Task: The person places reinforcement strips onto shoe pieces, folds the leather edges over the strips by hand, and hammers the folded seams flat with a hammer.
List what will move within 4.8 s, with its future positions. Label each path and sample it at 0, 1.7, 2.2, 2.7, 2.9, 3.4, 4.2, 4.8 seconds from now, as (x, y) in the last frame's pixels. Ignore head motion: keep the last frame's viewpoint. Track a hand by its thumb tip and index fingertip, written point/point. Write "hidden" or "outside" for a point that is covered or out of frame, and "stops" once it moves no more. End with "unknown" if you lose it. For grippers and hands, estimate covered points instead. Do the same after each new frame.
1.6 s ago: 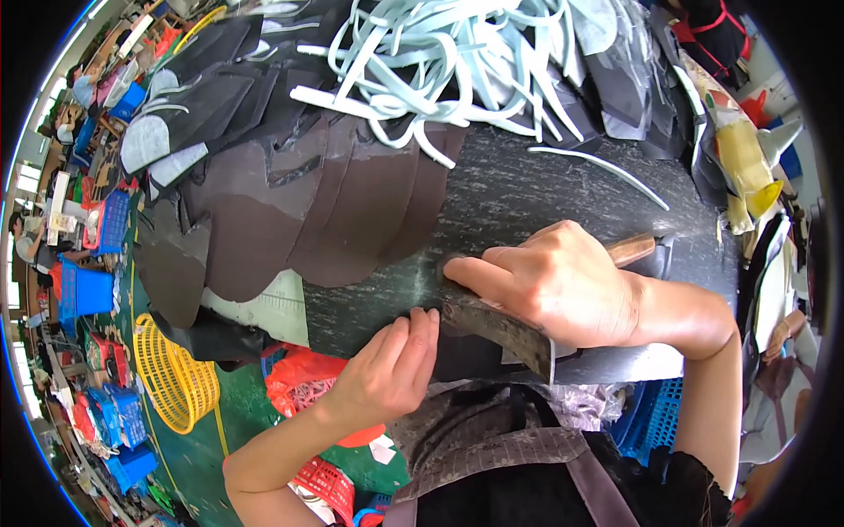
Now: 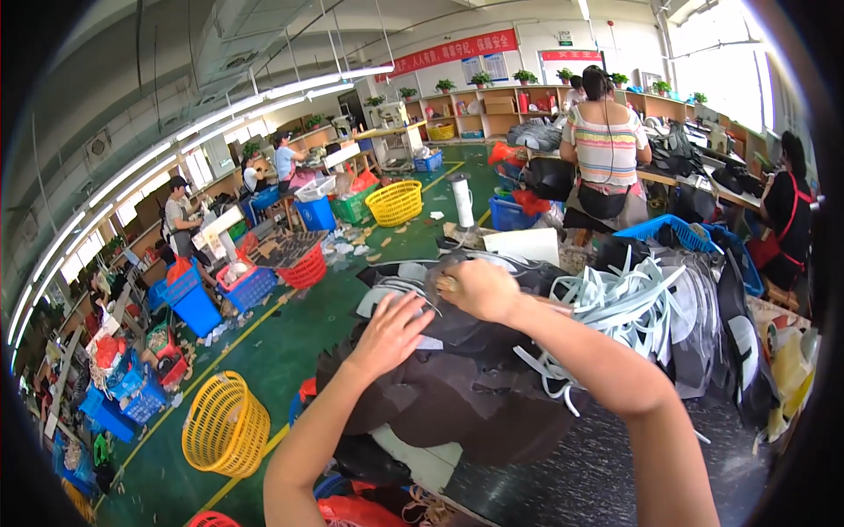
wooden-handled metal hammer: (477, 290) (550, 426) (606, 416) outside outside outside outside outside
black leather shoe piece with white patch: (438, 329) (336, 482) outside outside outside outside (557, 526) (567, 523)
black leather shoe piece with white patch: hidden (486, 447) (511, 430) stops
left hand: (419, 339)/(429, 315) (313, 500)/(320, 481) outside outside outside (604, 505)/(617, 491) (589, 525)/(598, 520) (600, 519)/(628, 492)
right hand: (442, 292)/(447, 287) (534, 441)/(529, 430) (601, 420)/(604, 397) outside/(632, 525) outside/(632, 526) outside outside outside

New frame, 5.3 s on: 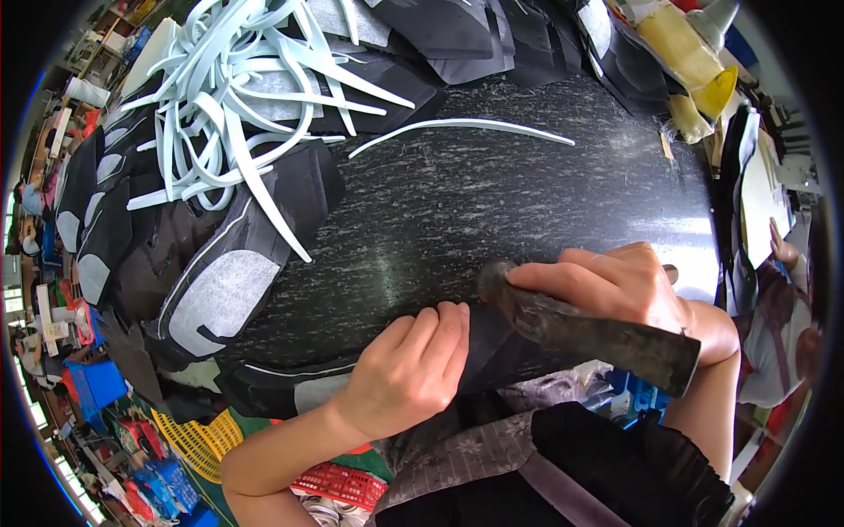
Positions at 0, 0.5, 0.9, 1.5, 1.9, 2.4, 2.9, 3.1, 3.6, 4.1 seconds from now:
wooden-handled metal hammer: (587, 316) (562, 326) (545, 344) (517, 361) (571, 289) (540, 302) (514, 317) (509, 337) (460, 357) (419, 389)
black leather shoe piece with white patch: (376, 373) (369, 374) (363, 384) (381, 397) (430, 345) (416, 352) (400, 370) (380, 381) (356, 398) (365, 410)
left hand: (443, 344)/(457, 311) (437, 354)/(447, 324) (431, 356)/(433, 330) (411, 368)/(416, 355) (430, 325)/(438, 304) (409, 352)/(409, 324) (405, 359)/(408, 333) (387, 367)/(381, 345) (372, 379)/(363, 361) (353, 392)/(349, 381)
right hand: (539, 332)/(516, 278) (528, 336)/(498, 291) (512, 342)/(483, 308) (490, 358)/(466, 326) (526, 303)/(499, 255) (503, 320)/(466, 282) (475, 338)/(438, 300) (475, 352)/(433, 317) (429, 366)/(407, 341) (392, 379)/(385, 359)

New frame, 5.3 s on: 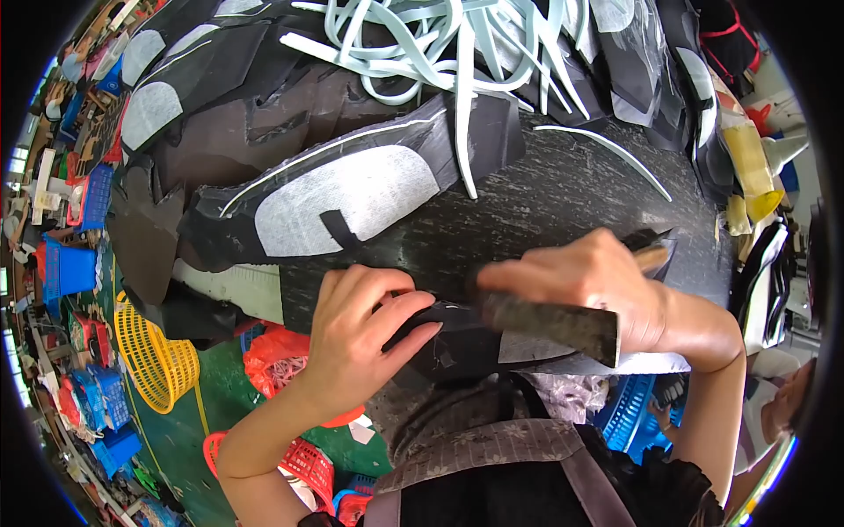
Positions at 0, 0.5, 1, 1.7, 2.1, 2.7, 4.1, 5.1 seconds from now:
wooden-handled metal hammer: (561, 310) (544, 321) (608, 316) (722, 119) (481, 140) (667, 325) (640, 329) (641, 397)
black leather shoe piece with white patch: (534, 340) (532, 339) (544, 318) (711, 135) (704, 108) stops
black leather shoe piece with white patch: (350, 188) (350, 188) (350, 188) (350, 188) (372, 214) (495, 328) (506, 359) (506, 325)
left hand: (428, 329)/(426, 301) (407, 348)/(420, 309) (406, 335)/(414, 317) (380, 240)/(361, 165) (363, 290)/(339, 178) (512, 372)/(537, 306) (555, 366)/(616, 358) (550, 303)/(578, 264)
right hand: (517, 319)/(507, 291) (493, 314)/(479, 292) (583, 330)/(583, 301) (710, 103)/(722, 103) (475, 142)/(464, 119) (634, 335)/(629, 300) (614, 349)/(590, 339) (608, 415)/(603, 387)

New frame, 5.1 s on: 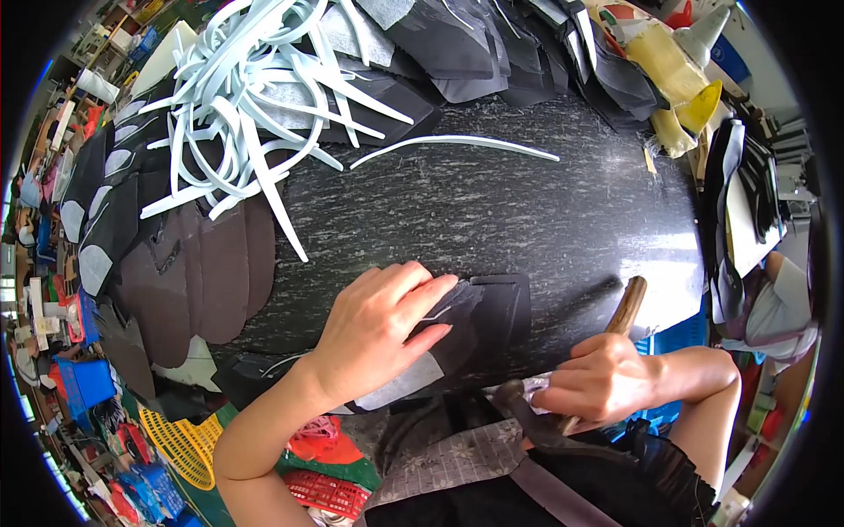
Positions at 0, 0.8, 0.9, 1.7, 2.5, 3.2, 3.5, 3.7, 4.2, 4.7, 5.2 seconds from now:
wooden-handled metal hammer: (580, 395) (566, 297) (553, 296) (537, 311) (548, 267) (519, 305) (487, 306) (466, 319) (414, 348) (381, 372) (382, 377)
black leather shoe piece with white patch: (396, 358) (386, 357) (380, 359) (372, 373) (409, 350) (421, 346) (414, 358) (402, 364) (384, 375) (349, 393) (347, 396)
left hand: (440, 324)/(452, 280) (437, 320)/(456, 300) (433, 321)/(451, 301) (416, 352)/(428, 325) (415, 326)/(424, 303) (393, 346)/(397, 318) (388, 355)/(389, 330) (372, 364)/(364, 341) (352, 374)/(340, 358) (287, 385)/(285, 365) (300, 392)/(295, 374)
right hand: (543, 420)/(525, 394) (530, 318)/(502, 267) (519, 321)/(490, 276) (491, 331)/(473, 294) (481, 293)/(468, 255) (475, 319)/(453, 289) (450, 334)/(417, 300) (439, 336)/(413, 315) (387, 356)/(378, 338) (364, 379)/(354, 363) (364, 378)/(355, 365)

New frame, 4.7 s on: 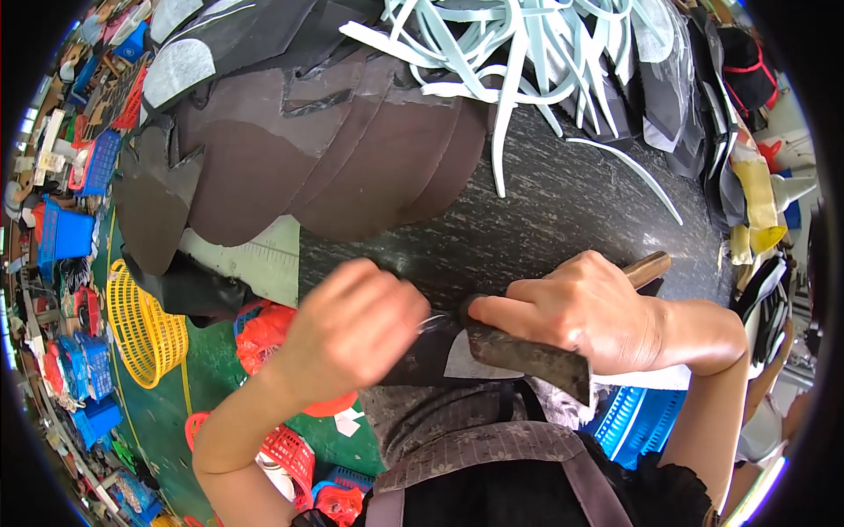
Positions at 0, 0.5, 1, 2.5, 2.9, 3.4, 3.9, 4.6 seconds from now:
wooden-handled metal hammer: (543, 336) (542, 341) (543, 339) (497, 324) (464, 315) (591, 341) (709, 136) (302, 1)
black leather shoe piece with white patch: (508, 349) (504, 352) (503, 353) (484, 354) (487, 356) (526, 348) (695, 121) (726, 121)
black leather shoe piece with white patch: (208, 55) (208, 55) (208, 55) (208, 55) (208, 55) (208, 55) (208, 55) (201, 73)
left hand: (391, 319)/(409, 295) (401, 333)/(417, 309) (405, 325)/(418, 305) (382, 327)/(385, 308) (364, 356)/(370, 323) (335, 277)/(340, 270) (339, 204)/(337, 208) (228, 66)/(220, 61)
right hand: (512, 338)/(517, 318) (512, 338)/(519, 321) (511, 337)/(517, 323) (467, 335)/(425, 295) (442, 317)/(409, 287) (561, 351)/(559, 320) (702, 138)/(719, 116) (231, 38)/(247, 16)

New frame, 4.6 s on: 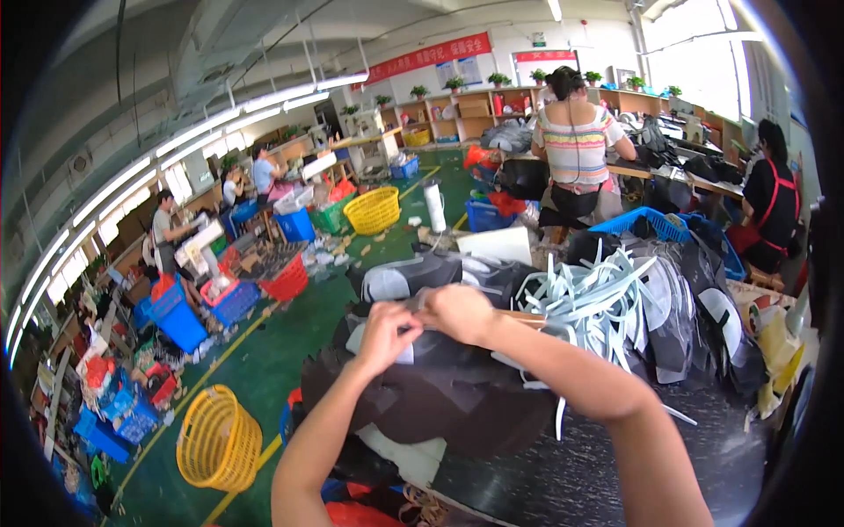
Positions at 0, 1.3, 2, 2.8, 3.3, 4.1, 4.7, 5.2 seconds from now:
wooden-handled metal hammer: (468, 315) (651, 504) (649, 491) (634, 500) (673, 468) (660, 482) (641, 496) (624, 500)
black leather shoe piece with white patch: (406, 337) (557, 523) (558, 523) outside (594, 501) (588, 508) (578, 512) (572, 517)
left hand: (417, 336)/(413, 331) (589, 499)/(598, 486) (576, 507)/(588, 491) (551, 523)/(562, 511) (606, 491)/(617, 479) (574, 511)/(588, 493) (562, 516)/(575, 494) (550, 516)/(559, 497)
right hand: (429, 326)/(436, 312) (631, 509)/(622, 491) (634, 496)/(620, 476) (611, 501)/(618, 489) (652, 476)/(647, 456) (636, 487)/(628, 466) (617, 505)/(612, 481) (602, 503)/(596, 487)

